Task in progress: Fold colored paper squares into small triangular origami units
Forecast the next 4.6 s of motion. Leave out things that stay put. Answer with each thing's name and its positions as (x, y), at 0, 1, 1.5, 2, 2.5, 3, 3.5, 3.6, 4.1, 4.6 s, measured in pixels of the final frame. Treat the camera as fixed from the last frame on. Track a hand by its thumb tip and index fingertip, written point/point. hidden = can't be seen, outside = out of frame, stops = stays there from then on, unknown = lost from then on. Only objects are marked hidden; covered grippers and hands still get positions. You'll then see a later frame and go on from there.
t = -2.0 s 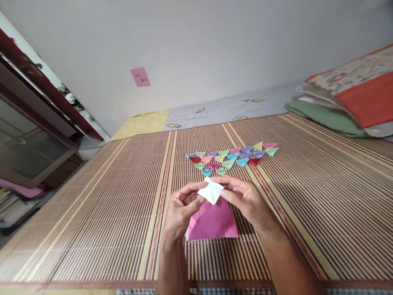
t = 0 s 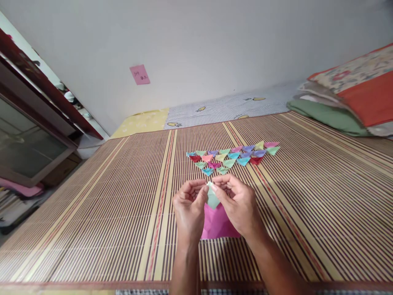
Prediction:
light green folded paper: (212, 196) (209, 193) (213, 194) (217, 201) (215, 189) outside hidden hidden hidden hidden
left hand: (210, 185)/(208, 184) (209, 187)/(206, 193) (213, 189)/(211, 194) (215, 190)/(210, 199) (211, 190)/(206, 198) unknown
right hand: (213, 185)/(213, 183) (211, 189)/(215, 197) (216, 183)/(213, 194) (217, 188)/(221, 200) (208, 201)/(211, 200) outside unknown

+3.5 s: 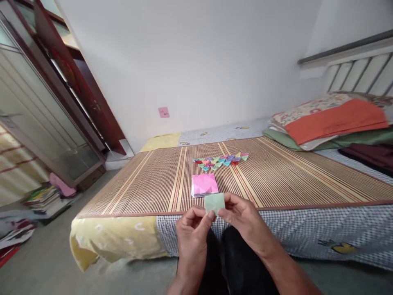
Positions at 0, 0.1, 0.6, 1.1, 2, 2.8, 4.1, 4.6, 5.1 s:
light green folded paper: (214, 204) (219, 209) (224, 215) (213, 206) (218, 212) (215, 220) (212, 227) (213, 223) (216, 222)
left hand: (214, 212)/(210, 222) (216, 216)/(213, 227) (229, 219)/(224, 232) (214, 213)/(211, 222) (211, 216)/(214, 215) (203, 219)/(204, 212) (206, 218)/(203, 218) (209, 218)/(212, 219) (215, 222)/(215, 228)
right hand: (215, 209)/(218, 211) (214, 212)/(216, 207) (220, 206)/(220, 218) (218, 211)/(219, 218) (227, 216)/(223, 219) (225, 222)/(222, 221) (223, 228)/(214, 226) (222, 227)/(216, 235) (220, 224)/(221, 235)

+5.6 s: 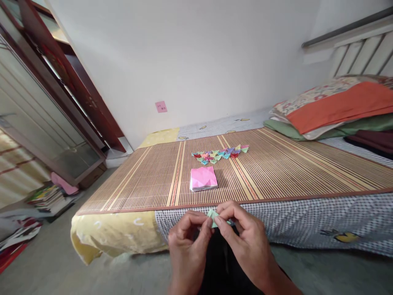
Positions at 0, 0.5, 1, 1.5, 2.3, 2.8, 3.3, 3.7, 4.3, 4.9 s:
light green folded paper: (213, 217) (213, 220) (212, 222) (214, 232) (212, 221) (218, 227) (223, 233) (216, 222) (224, 228) (222, 231)
left hand: (212, 218)/(212, 224) (210, 216)/(206, 209) (204, 213)/(204, 220) (211, 221)/(205, 231) (205, 217)/(203, 230) (212, 221)/(207, 232) (218, 220)/(213, 233) (210, 212)/(209, 226) (215, 216)/(216, 233) (219, 218)/(222, 216)
right hand: (218, 216)/(221, 229) (217, 217)/(223, 227) (214, 221)/(218, 233) (221, 215)/(229, 237) (210, 234)/(218, 249) (213, 223)/(224, 247) (220, 211)/(232, 238) (217, 224)/(220, 229) (226, 224)/(216, 226) (228, 219)/(212, 225)

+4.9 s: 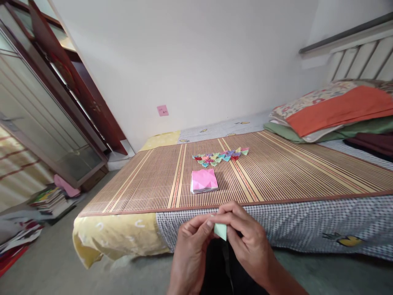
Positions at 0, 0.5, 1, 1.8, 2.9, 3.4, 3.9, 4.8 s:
light green folded paper: (221, 230) (216, 226) (216, 228) (215, 225) (211, 218) (211, 219) (212, 220) (211, 225)
left hand: (218, 218)/(221, 216) (214, 216)/(213, 217) (214, 217)/(215, 222) (214, 215)/(210, 215) (211, 221)/(211, 220) (209, 216)/(209, 222) (210, 216)/(207, 224) (213, 221)/(208, 216)
right hand: (227, 219)/(212, 224) (226, 227)/(212, 226) (218, 217)/(217, 226) (215, 217)/(216, 219) (217, 219)/(217, 226) (217, 217)/(218, 225) (217, 217)/(219, 224) (214, 219)/(223, 233)

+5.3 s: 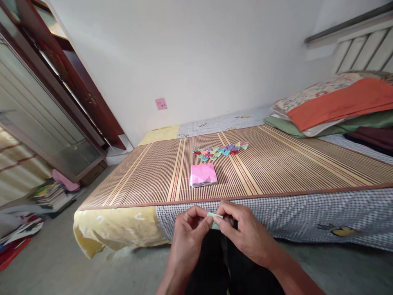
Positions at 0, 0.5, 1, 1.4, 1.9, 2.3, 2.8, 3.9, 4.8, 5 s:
light green folded paper: (215, 220) (219, 226) (214, 215) (215, 214) (214, 211) (216, 207) (213, 209) (208, 207) (209, 211) (209, 213)
left hand: (215, 214)/(213, 221) (218, 218)/(212, 223) (211, 212)/(208, 221) (214, 212)/(212, 220) (216, 214)/(213, 214) (215, 215)/(215, 210) (212, 218)/(211, 215) (207, 210)/(205, 216) (209, 210)/(207, 219) (208, 210)/(208, 221)
right hand: (215, 216)/(223, 227) (216, 211)/(229, 228) (211, 221)/(215, 230) (219, 220)/(228, 227) (219, 211)/(218, 218) (228, 211)/(216, 209) (226, 216)/(212, 215) (217, 210)/(218, 215) (212, 212)/(213, 225) (212, 213)/(216, 228)

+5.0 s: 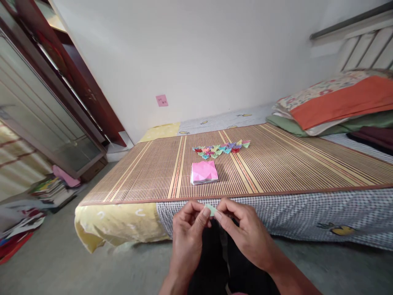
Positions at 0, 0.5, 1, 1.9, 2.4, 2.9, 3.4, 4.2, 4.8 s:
light green folded paper: (211, 210) (214, 209) (215, 210) (216, 221) (215, 223) (219, 222) (220, 220) (218, 219) (215, 216)
left hand: (210, 207)/(209, 218) (213, 209)/(212, 222) (208, 204)/(210, 212) (219, 217)/(211, 221) (223, 216)/(218, 223) (226, 217)/(219, 224) (229, 218)/(220, 225) (222, 210)/(219, 218) (216, 212)/(214, 219)
right hand: (214, 209)/(218, 225) (217, 211)/(224, 228) (219, 212)/(226, 229) (222, 215)/(233, 231) (221, 213)/(220, 221) (224, 209)/(225, 221) (226, 207)/(227, 218) (223, 207)/(221, 219) (224, 203)/(223, 213)

